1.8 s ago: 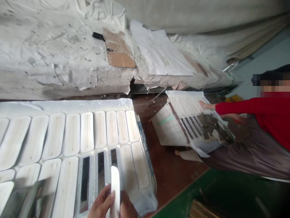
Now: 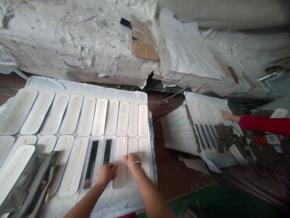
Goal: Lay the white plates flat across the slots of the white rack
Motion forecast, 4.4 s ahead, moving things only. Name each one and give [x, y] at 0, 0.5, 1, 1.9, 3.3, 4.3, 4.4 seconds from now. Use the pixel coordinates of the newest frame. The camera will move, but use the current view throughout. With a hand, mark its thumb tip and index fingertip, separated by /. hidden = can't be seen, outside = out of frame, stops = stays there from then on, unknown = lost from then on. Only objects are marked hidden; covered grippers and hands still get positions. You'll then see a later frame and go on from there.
white plate with grey pouch: [15, 173] [15, 173] [15, 173] outside [209, 154] [220, 144] [220, 144]
right hand: [124, 156]/[128, 159] [127, 151]/[127, 147] [125, 166]/[123, 156] [35, 189]/[52, 167] [233, 160]/[235, 149] [237, 151]/[241, 141] [237, 151]/[240, 141]

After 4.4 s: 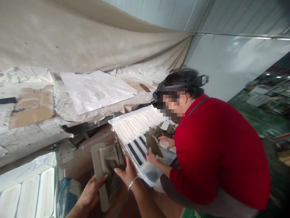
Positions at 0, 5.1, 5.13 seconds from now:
white plate with grey pouch: [103, 174] outside outside
right hand: [116, 171]/[124, 156] outside outside/[45, 217]

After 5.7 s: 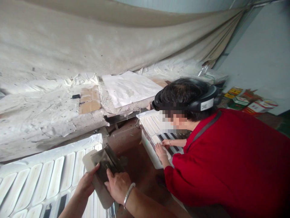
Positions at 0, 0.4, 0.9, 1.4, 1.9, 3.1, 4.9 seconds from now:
white plate with grey pouch: [100, 177] [92, 187] outside outside outside outside outside
left hand: [100, 165]/[103, 163] [89, 175]/[93, 173] outside outside [41, 216]/[43, 217] outside outside
right hand: [104, 181]/[106, 167] [117, 189]/[118, 180] outside outside outside outside outside

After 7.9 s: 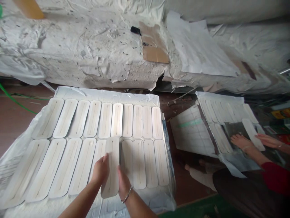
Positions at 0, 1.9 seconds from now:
left hand: [106, 156]/[108, 163] [113, 162]/[117, 147]
right hand: [118, 167]/[112, 169] [116, 169]/[119, 161]

